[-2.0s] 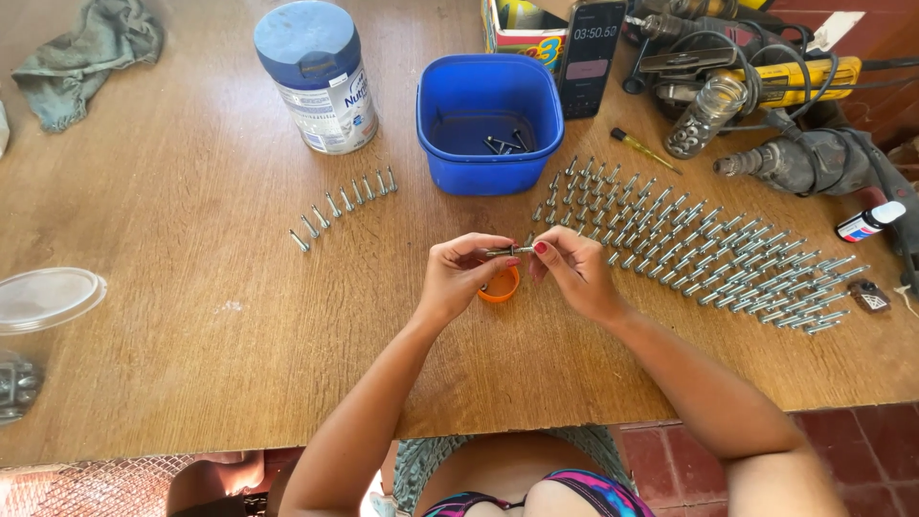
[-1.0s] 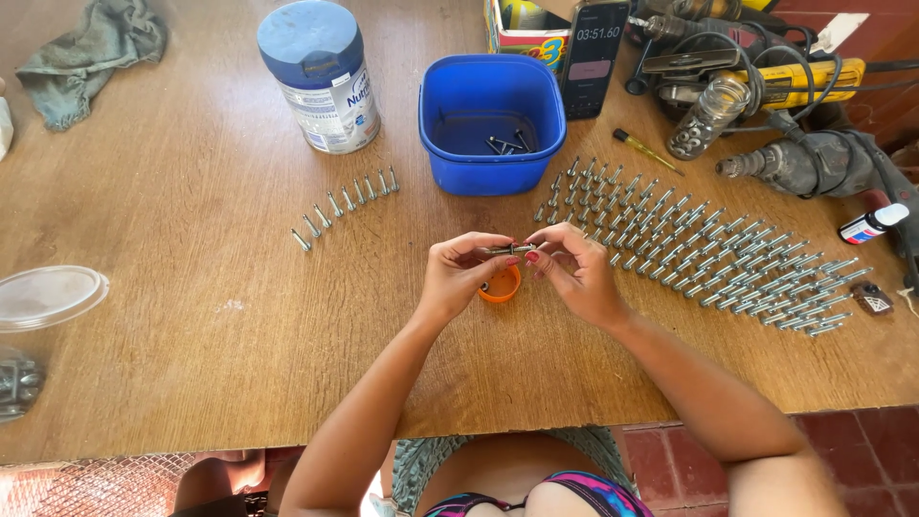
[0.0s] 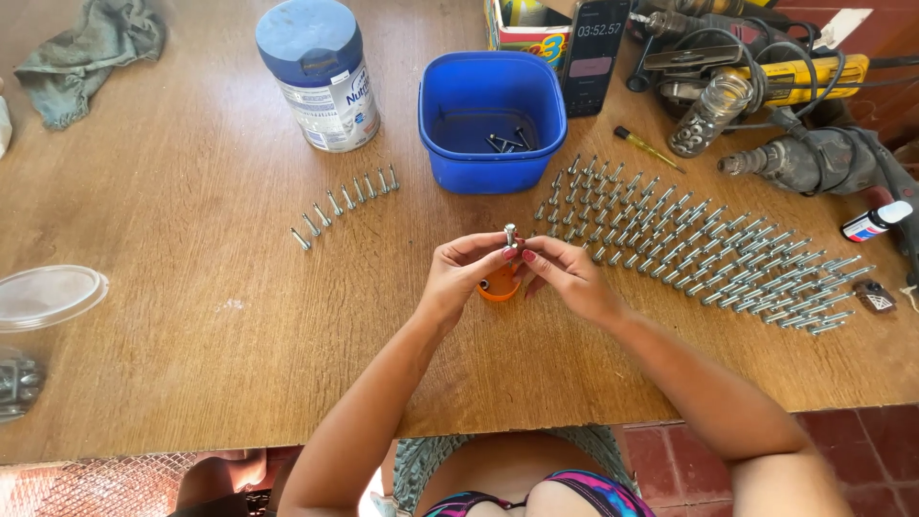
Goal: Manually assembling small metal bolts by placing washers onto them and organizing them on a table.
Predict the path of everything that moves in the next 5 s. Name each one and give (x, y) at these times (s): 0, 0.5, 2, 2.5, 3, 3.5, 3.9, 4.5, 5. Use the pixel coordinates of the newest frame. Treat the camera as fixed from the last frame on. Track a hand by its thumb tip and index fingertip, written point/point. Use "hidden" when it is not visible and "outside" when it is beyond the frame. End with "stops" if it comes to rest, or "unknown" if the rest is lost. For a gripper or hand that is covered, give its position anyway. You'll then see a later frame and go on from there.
silver bolt: (511, 238) (517, 245) (521, 251) stops
right hand: (529, 254)/(510, 252) (522, 268)/(517, 266) (517, 276)/(514, 265) (522, 270)/(513, 261) (524, 268)/(503, 258) (520, 276)/(509, 261) (524, 270)/(513, 263) stops

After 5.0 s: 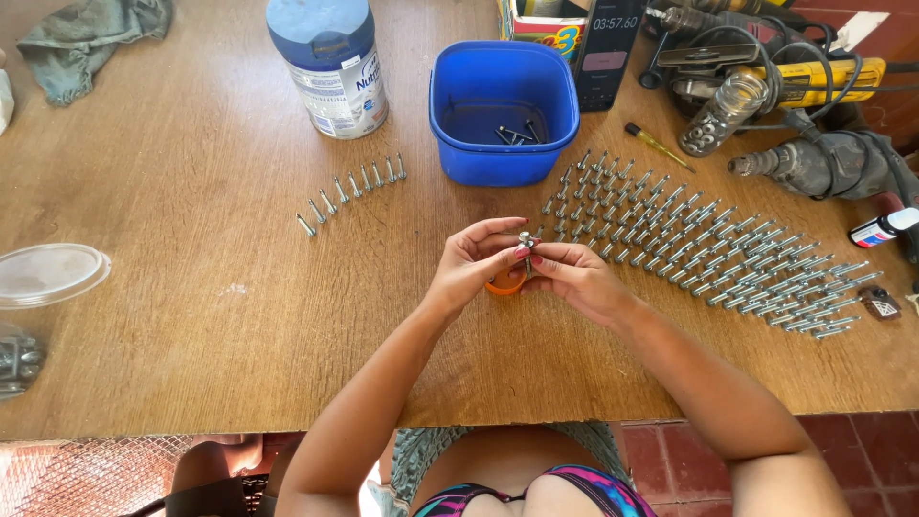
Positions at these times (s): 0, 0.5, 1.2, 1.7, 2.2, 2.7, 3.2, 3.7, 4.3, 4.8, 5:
silver bolt: (527, 250) (526, 251) (528, 251) (524, 249) (525, 248) (524, 249) (526, 254) (521, 250) (542, 229) (540, 201) (532, 124)
left hand: (528, 253)/(525, 220) (524, 252)/(522, 220) (531, 257)/(529, 222) (525, 250)/(523, 216) (529, 254)/(526, 220) (526, 250)/(524, 216) (534, 261)/(527, 219) (527, 256)/(519, 216) (492, 269)/(489, 263) (489, 274)/(488, 271) (483, 269)/(485, 264)
right hand: (531, 262)/(512, 256) (533, 255)/(514, 251) (527, 267)/(527, 258) (532, 255)/(512, 258) (524, 269)/(516, 250) (526, 262)/(516, 255) (515, 275)/(520, 265) (517, 271)/(520, 260) (537, 244)/(541, 235) (545, 216)/(546, 209) (537, 137)/(544, 130)

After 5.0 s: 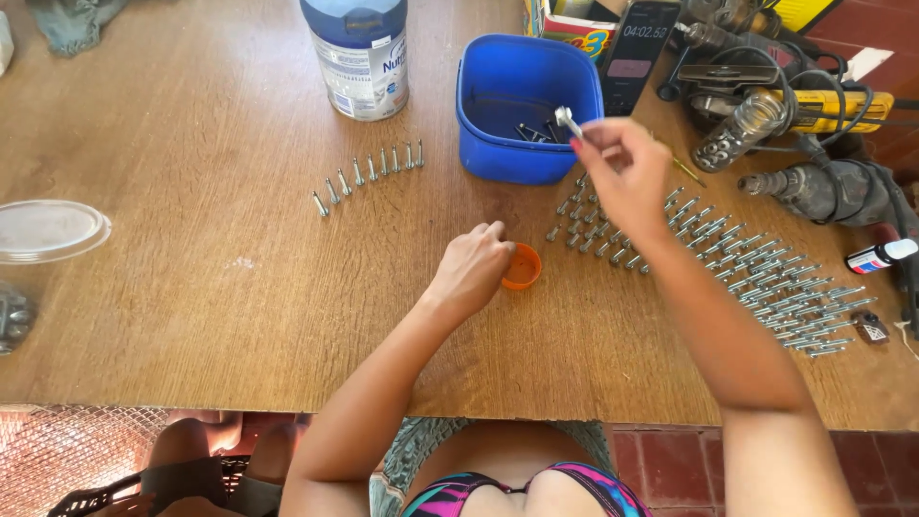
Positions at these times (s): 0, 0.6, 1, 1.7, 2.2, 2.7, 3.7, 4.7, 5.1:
silver bolt: (570, 124) (531, 131) hidden hidden hidden hidden hidden hidden hidden
silver bolt: (421, 154) (421, 154) (421, 154) (420, 153) (430, 143) (447, 127) (555, 226) (542, 230) (542, 235)
silver bolt: (409, 155) (409, 155) (409, 155) (409, 155) (405, 161) (397, 177) stops
small black washer: hidden hidden hidden hidden hidden (517, 245) (520, 211) (530, 225) (533, 233)
left hand: (498, 265)/(501, 260) (507, 270)/(485, 270) (483, 273)/(476, 270) (478, 275)/(477, 276) (486, 271)/(479, 267) (514, 253)/(516, 240) (519, 221)/(513, 206) (529, 235)/(526, 216) (535, 245)/(532, 225)
right hand: (574, 137)/(582, 130) (536, 120)/(533, 122) (538, 113)/(538, 103) (435, 132)/(432, 144) (432, 139)/(431, 154) (462, 126)/(462, 115) (556, 234)/(549, 226) (569, 234)/(560, 222) (566, 235)/(558, 227)

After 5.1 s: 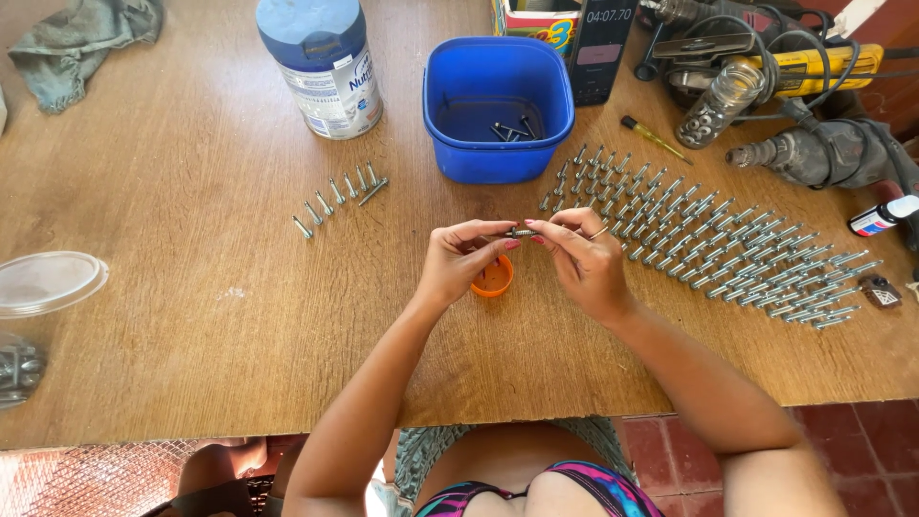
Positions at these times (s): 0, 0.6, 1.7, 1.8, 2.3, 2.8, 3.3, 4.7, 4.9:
right hand: (540, 231)/(531, 224) (540, 232)/(542, 212) (546, 224)/(539, 224) (547, 220)/(539, 238) (539, 231)/(539, 214) (547, 223)/(541, 248) (541, 229)/(538, 218) (534, 237)/(541, 215) (533, 239)/(535, 225)

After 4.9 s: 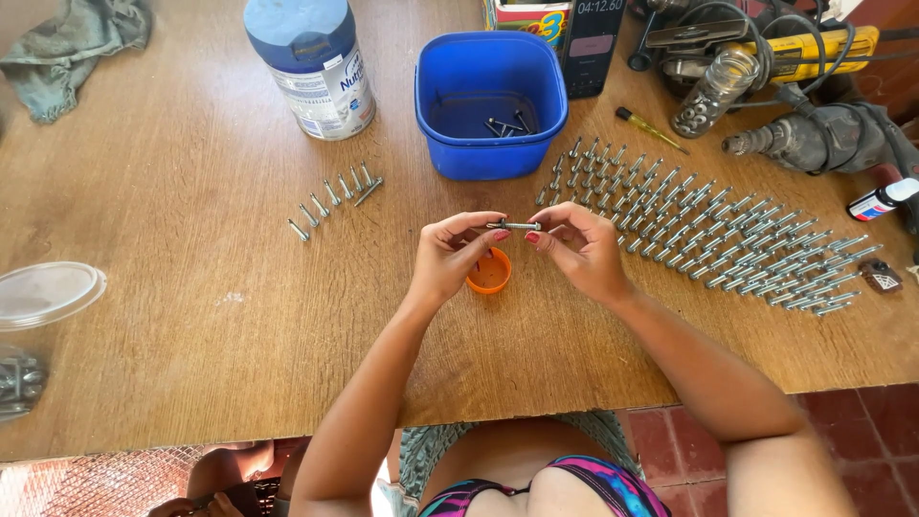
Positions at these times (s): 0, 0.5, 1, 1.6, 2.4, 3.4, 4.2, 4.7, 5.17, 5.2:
right hand: (527, 234)/(529, 220) (525, 235)/(529, 211) (535, 224)/(530, 236) (528, 232)/(529, 219) (526, 231)/(528, 207) (529, 231)/(532, 217) (526, 233)/(532, 213) (539, 224)/(537, 257) (531, 231)/(529, 222) (531, 231)/(529, 223)

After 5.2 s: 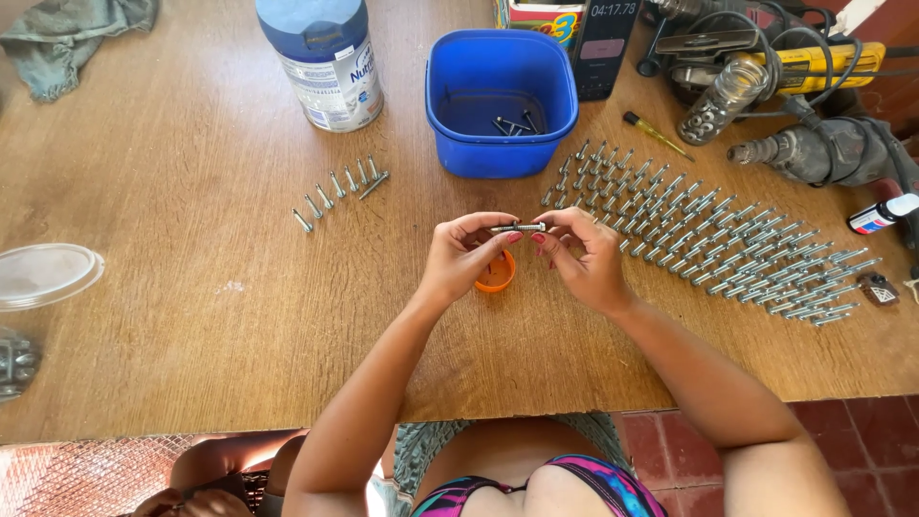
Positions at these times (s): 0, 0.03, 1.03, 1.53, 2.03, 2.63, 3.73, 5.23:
silver bolt: (521, 227) (522, 227) (519, 234) (517, 228) (519, 233) (518, 230) (517, 231) (534, 248)
small black washer: (515, 225) (516, 226) (520, 233) (516, 226) (521, 232) (518, 228) (519, 230) (530, 248)
left hand: (515, 238)/(512, 220) (515, 239)/(512, 221) (519, 244)/(517, 228) (515, 235)/(513, 218) (519, 245)/(517, 227) (515, 239)/(513, 222) (517, 241)/(515, 225) (531, 265)/(529, 247)
right hand: (540, 232)/(538, 223) (540, 231)/(538, 224) (541, 229)/(537, 240) (540, 235)/(541, 220) (548, 229)/(541, 232) (538, 236)/(538, 221) (533, 239)/(534, 230) (543, 230)/(556, 271)

